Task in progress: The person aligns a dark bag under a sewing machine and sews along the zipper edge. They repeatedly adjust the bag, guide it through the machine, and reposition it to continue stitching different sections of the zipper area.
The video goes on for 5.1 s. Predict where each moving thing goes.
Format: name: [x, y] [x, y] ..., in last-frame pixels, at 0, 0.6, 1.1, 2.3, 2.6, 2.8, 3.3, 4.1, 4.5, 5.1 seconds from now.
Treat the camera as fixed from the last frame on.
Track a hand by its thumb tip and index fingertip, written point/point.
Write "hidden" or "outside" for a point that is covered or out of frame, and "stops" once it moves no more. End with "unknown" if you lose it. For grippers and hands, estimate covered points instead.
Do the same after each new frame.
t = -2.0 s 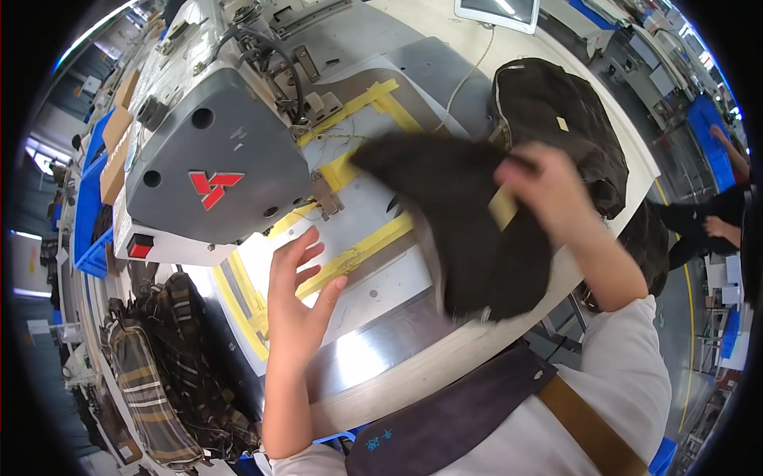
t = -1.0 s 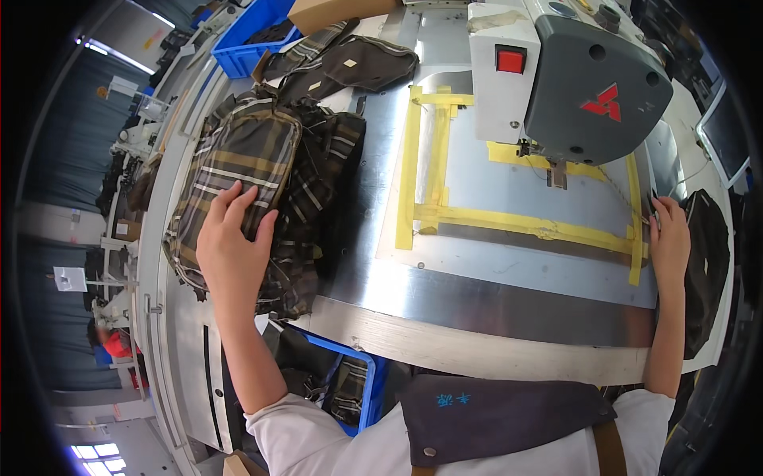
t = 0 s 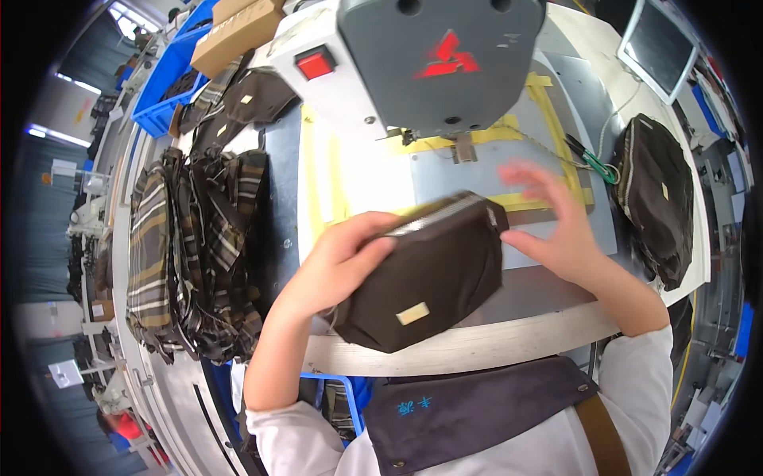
dark zippered bag with gold label and plaid back: [423, 274] [469, 292] [481, 274] [449, 280] [450, 275] [448, 270] [451, 268] [450, 282] [452, 277] [448, 273]
left hand: [391, 244]/[399, 224] [458, 234]/[454, 213] [458, 206]/[459, 188] [448, 199]/[439, 188] [440, 200]/[447, 195] [440, 197]/[433, 187] [442, 206]/[436, 197] [450, 203]/[451, 193] [445, 204]/[451, 199] [441, 209]/[440, 197]
right hand: [508, 233]/[510, 167] [510, 231]/[509, 223] [485, 215]/[490, 217] [461, 193]/[461, 189] [461, 184]/[461, 183] [462, 187]/[455, 188] [457, 203]/[456, 199] [464, 200]/[461, 194] [462, 194]/[466, 192] [454, 189]/[459, 192]

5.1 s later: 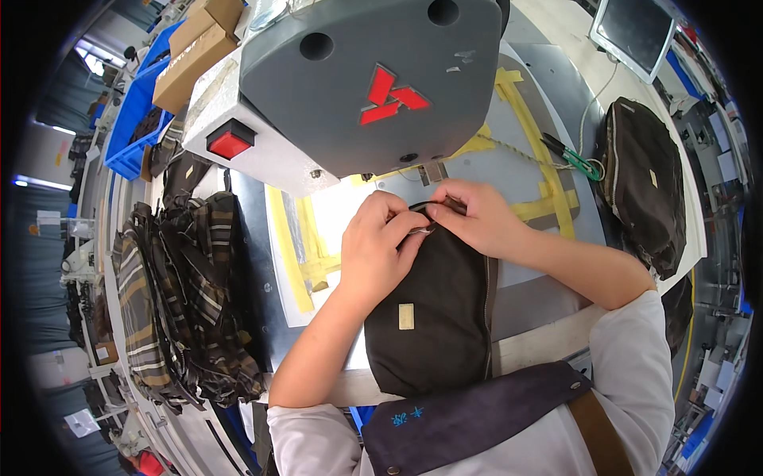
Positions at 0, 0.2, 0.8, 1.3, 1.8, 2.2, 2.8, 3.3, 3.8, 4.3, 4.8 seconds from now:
right hand: [430, 212]/[437, 214] [432, 210]/[437, 211] [441, 219]/[445, 214] [446, 224]/[438, 213] [432, 214]/[441, 218] [437, 220]/[446, 216] [450, 207]/[443, 204] [440, 219]/[439, 216] [433, 200]/[440, 206] [433, 218]/[433, 218] [437, 222]/[440, 222]

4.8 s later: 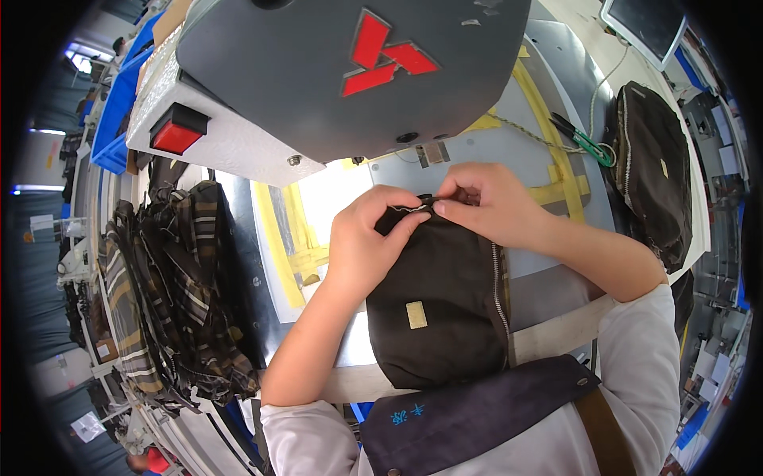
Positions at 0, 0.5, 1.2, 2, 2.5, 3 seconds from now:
left hand: [419, 214]/[409, 205] [420, 214]/[410, 214] [416, 210]/[408, 205] [408, 199]/[400, 196] [416, 209]/[408, 203] [416, 206]/[408, 202]

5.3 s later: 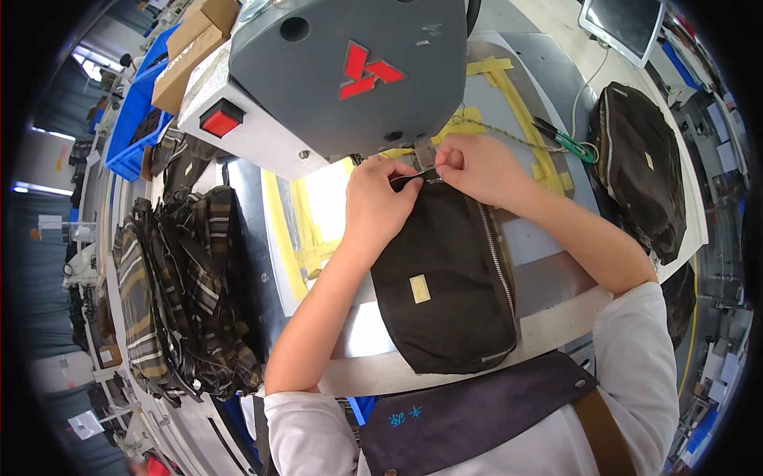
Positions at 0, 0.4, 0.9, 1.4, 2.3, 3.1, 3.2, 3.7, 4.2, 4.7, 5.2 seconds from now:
dark zippered bag with gold label and plaid back: [445, 276] [450, 262] [447, 258] [443, 261] [463, 250] [469, 242] stops
left hand: [415, 179]/[406, 175] [414, 166]/[404, 160] [416, 159]/[408, 148] [412, 159]/[405, 149] [445, 189]/[425, 164] [448, 185]/[430, 161] stops
right hand: [445, 172]/[450, 167] [445, 158]/[442, 151] [448, 165]/[436, 162] [447, 174]/[429, 164] [465, 147]/[438, 142] [472, 144]/[447, 135] [472, 142]/[446, 134] [470, 144]/[446, 136] [473, 143]/[446, 136] [470, 143]/[444, 136] [468, 140]/[445, 134]

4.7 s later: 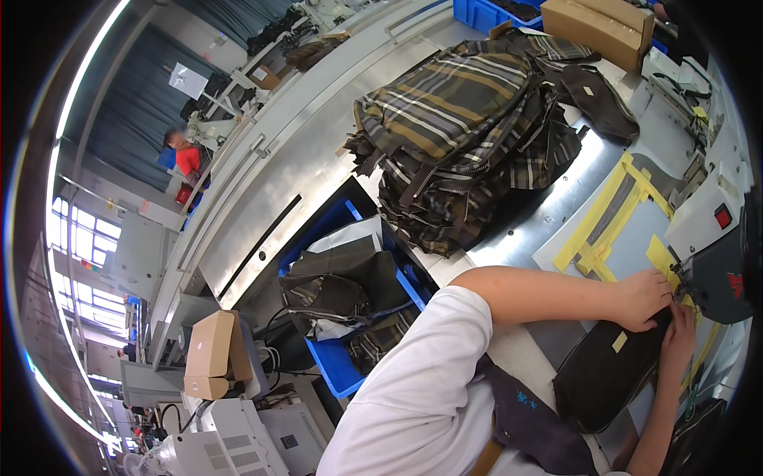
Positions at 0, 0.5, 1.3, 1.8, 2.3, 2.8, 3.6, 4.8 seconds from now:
dark zippered bag with gold label and plaid back: [609, 365] [611, 365] [607, 365] [619, 357] [619, 355] [620, 354] [619, 353] [607, 367]

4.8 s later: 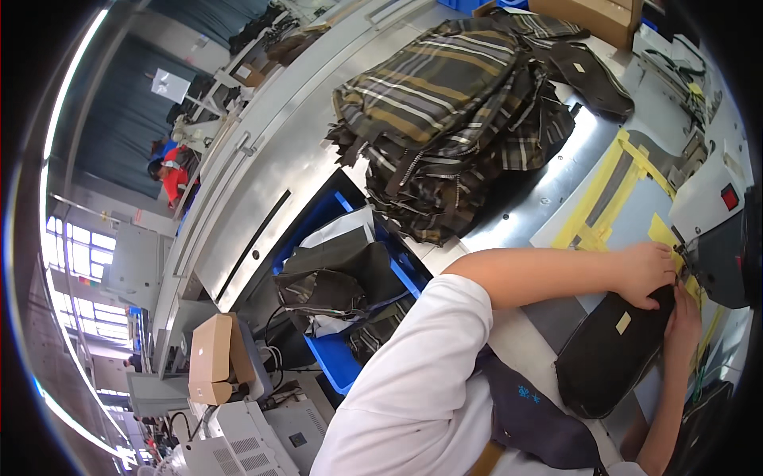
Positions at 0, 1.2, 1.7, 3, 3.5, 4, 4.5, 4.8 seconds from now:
dark zippered bag with gold label and plaid back: [613, 350] [614, 351] [612, 356] [616, 346] [620, 346] [630, 346] [628, 339] [629, 337]
small pale yellow packet: hidden hidden hidden [307, 237] [307, 237] [307, 237] [307, 237] [350, 229]
left hand: [652, 308]/[666, 284] [653, 309]/[666, 286] [654, 313]/[666, 288] [654, 306]/[666, 283] [657, 305]/[668, 282] [665, 305]/[674, 282] [473, 297]/[467, 284] [361, 240]/[348, 221]

